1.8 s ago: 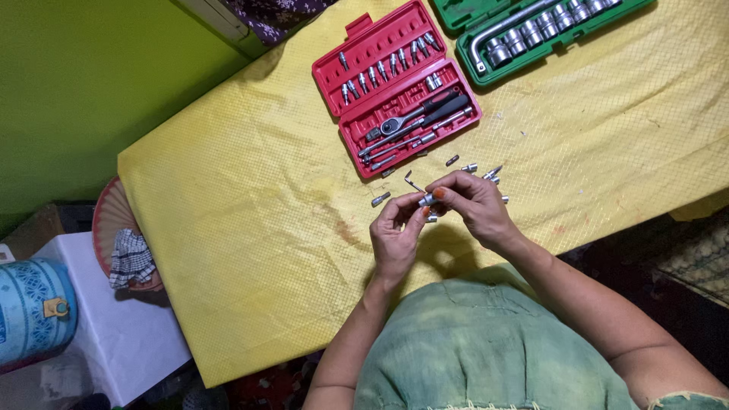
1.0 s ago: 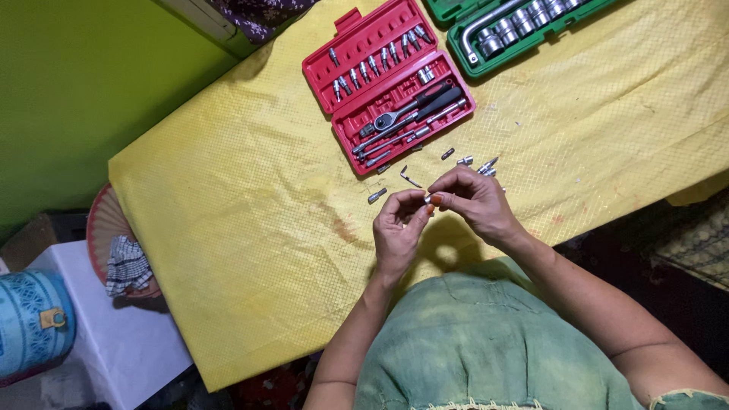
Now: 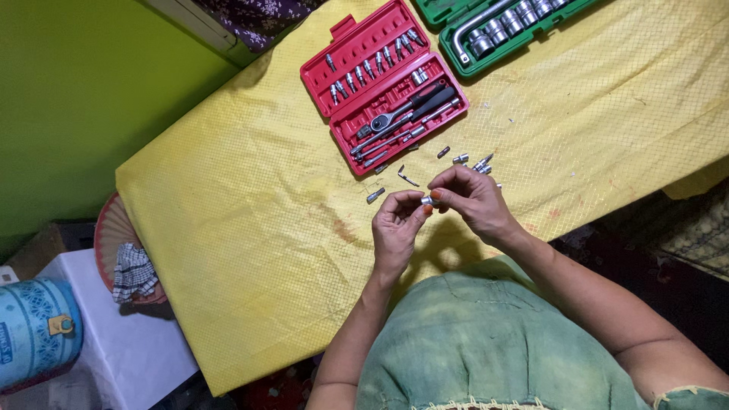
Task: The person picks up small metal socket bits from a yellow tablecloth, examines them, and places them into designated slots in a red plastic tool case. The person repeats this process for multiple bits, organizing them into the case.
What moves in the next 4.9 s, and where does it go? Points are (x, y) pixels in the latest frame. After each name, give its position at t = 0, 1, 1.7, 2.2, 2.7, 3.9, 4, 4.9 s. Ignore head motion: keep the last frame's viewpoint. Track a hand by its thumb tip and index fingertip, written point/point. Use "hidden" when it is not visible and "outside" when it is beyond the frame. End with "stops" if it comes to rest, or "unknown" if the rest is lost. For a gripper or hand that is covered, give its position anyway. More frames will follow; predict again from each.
small chrome socket: (427, 200) (427, 201) (426, 204) (426, 204) (427, 205) (423, 196) (430, 195) (443, 175)
left hand: (427, 208)/(422, 196) (422, 209)/(420, 197) (429, 209)/(422, 196) (431, 216)/(429, 199) (420, 203)/(434, 208) (417, 198)/(412, 189) (426, 198)/(424, 188) (435, 182)/(436, 171)
right hand: (436, 193)/(432, 189) (437, 203)/(429, 189) (433, 199)/(434, 200) (431, 202)/(432, 202) (436, 204)/(428, 194) (432, 199)/(430, 188) (440, 189)/(435, 184) (447, 160)/(445, 167)

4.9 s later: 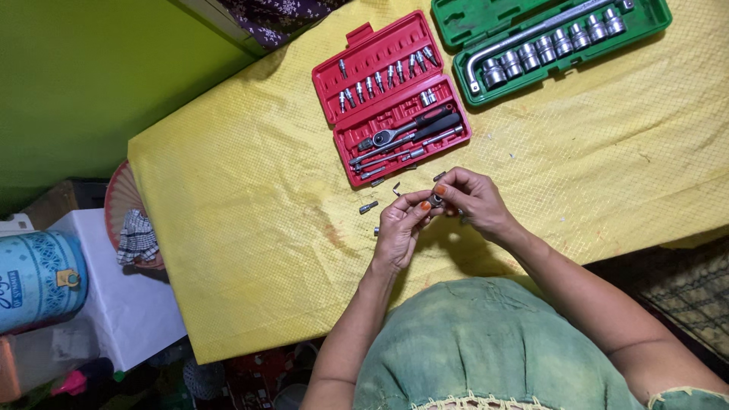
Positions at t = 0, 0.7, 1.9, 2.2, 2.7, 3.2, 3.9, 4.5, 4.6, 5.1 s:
small chrome socket: (435, 199) (422, 197) (415, 173) (408, 161) (396, 123) stops
left hand: (426, 205)/(429, 194) (418, 192)/(417, 184) (411, 179)/(405, 164) (406, 165)/(399, 152) (397, 134)/(391, 118) (397, 128)/(393, 124) (391, 126)/(390, 123) stops
right hand: (440, 187)/(437, 193) (423, 203)/(423, 185) (424, 177)/(424, 170) (419, 163)/(413, 152) (411, 142)/(401, 119) (408, 134)/(397, 108) (414, 142)/(399, 118) (409, 129)/(407, 118) (404, 125)/(404, 114) (411, 122)/(401, 113)

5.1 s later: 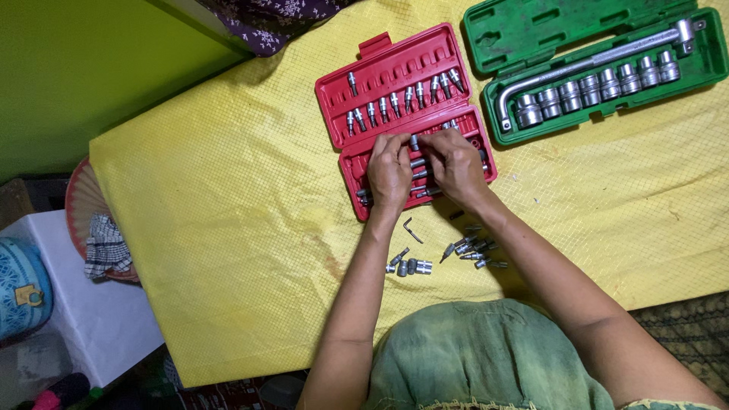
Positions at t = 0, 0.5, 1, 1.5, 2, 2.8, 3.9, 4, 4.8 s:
small chrome socket: (411, 266) (411, 266) (411, 266) (408, 274) (418, 275) (449, 280) (439, 283) stops
left hand: (404, 148)/(406, 137) (402, 177)/(407, 167) (383, 252)/(389, 245) (407, 291)/(405, 278) (414, 299)/(416, 285) (444, 308)/(446, 299) (439, 312)/(437, 302) stops
right hand: (431, 148)/(421, 138) (456, 169)/(445, 155) (447, 258)/(444, 248) (414, 290)/(416, 274) (423, 303)/(424, 291) (464, 298)/(454, 290) (456, 311)/(449, 297) (451, 310)/(447, 297) (456, 301)/(448, 292)

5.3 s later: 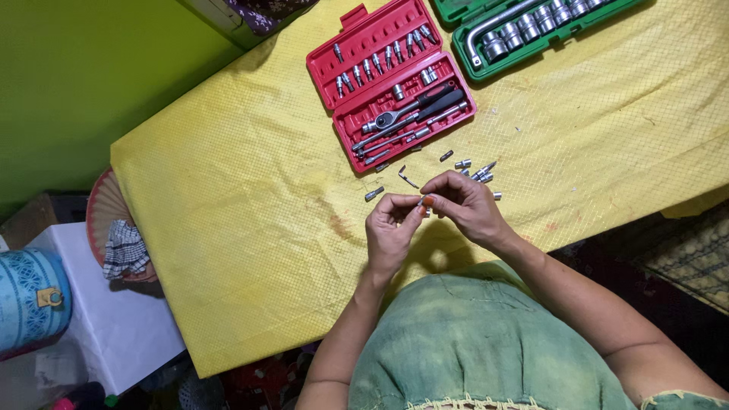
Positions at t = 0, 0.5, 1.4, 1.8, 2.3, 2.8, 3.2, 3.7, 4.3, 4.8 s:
left hand: (422, 207)/(420, 199) (424, 208)/(418, 200) (428, 210)/(422, 206) (419, 206)/(415, 197) (427, 207)/(421, 182) (422, 206)/(420, 185) (418, 200)/(417, 193) (421, 200)/(419, 196) (416, 195)/(418, 200) (418, 193)/(418, 193)

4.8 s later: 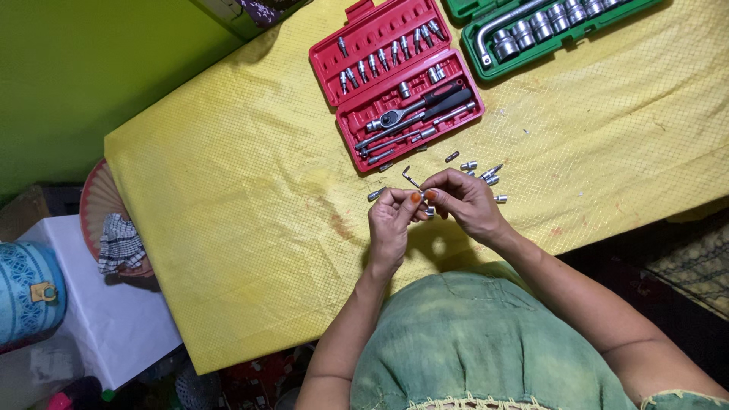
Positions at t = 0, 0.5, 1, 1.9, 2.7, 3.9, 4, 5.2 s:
small chrome socket: (423, 197) (424, 192) (418, 190) (421, 184) (415, 178) (408, 170) (405, 166) (419, 159)
left hand: (417, 195)/(418, 194) (416, 193)/(417, 187) (419, 197)/(414, 184) (419, 191)/(419, 180) (416, 187)/(413, 169) (415, 184)/(396, 162) (418, 187)/(397, 163) (411, 159)/(410, 146)
right hand: (430, 192)/(424, 190) (431, 190)/(424, 185) (430, 187)/(423, 181) (429, 183)/(427, 178) (425, 177)/(422, 174) (416, 171)/(412, 163) (414, 169)/(413, 160) (420, 171)/(419, 147)

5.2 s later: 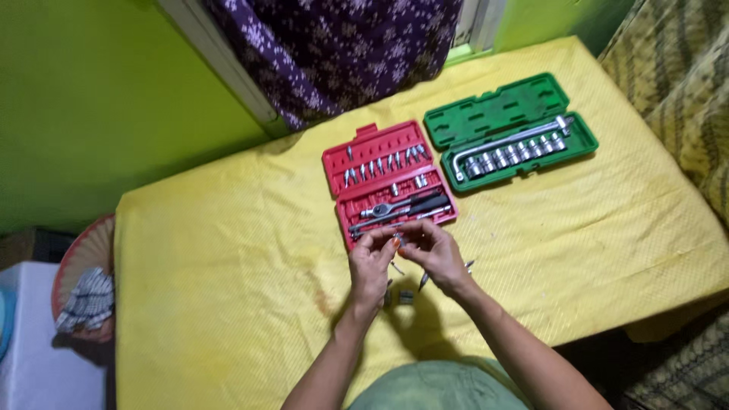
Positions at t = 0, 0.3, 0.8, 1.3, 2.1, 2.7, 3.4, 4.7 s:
small chrome socket: (399, 239) (400, 229) (396, 228) (393, 228) (404, 216) (407, 185) (399, 187) (400, 189)
left hand: (393, 238)/(393, 228) (394, 235)/(395, 220) (389, 227)/(394, 223) (386, 224)/(391, 224) (399, 229)/(400, 222) (391, 211)/(388, 190) (394, 211)/(388, 192) (388, 212)/(388, 193)
right hand: (400, 248)/(400, 230) (399, 238)/(400, 219) (400, 228)/(398, 215) (403, 222)/(396, 218) (404, 221)/(400, 211) (405, 189)/(410, 180) (408, 190)/(402, 177) (402, 192)/(401, 183)

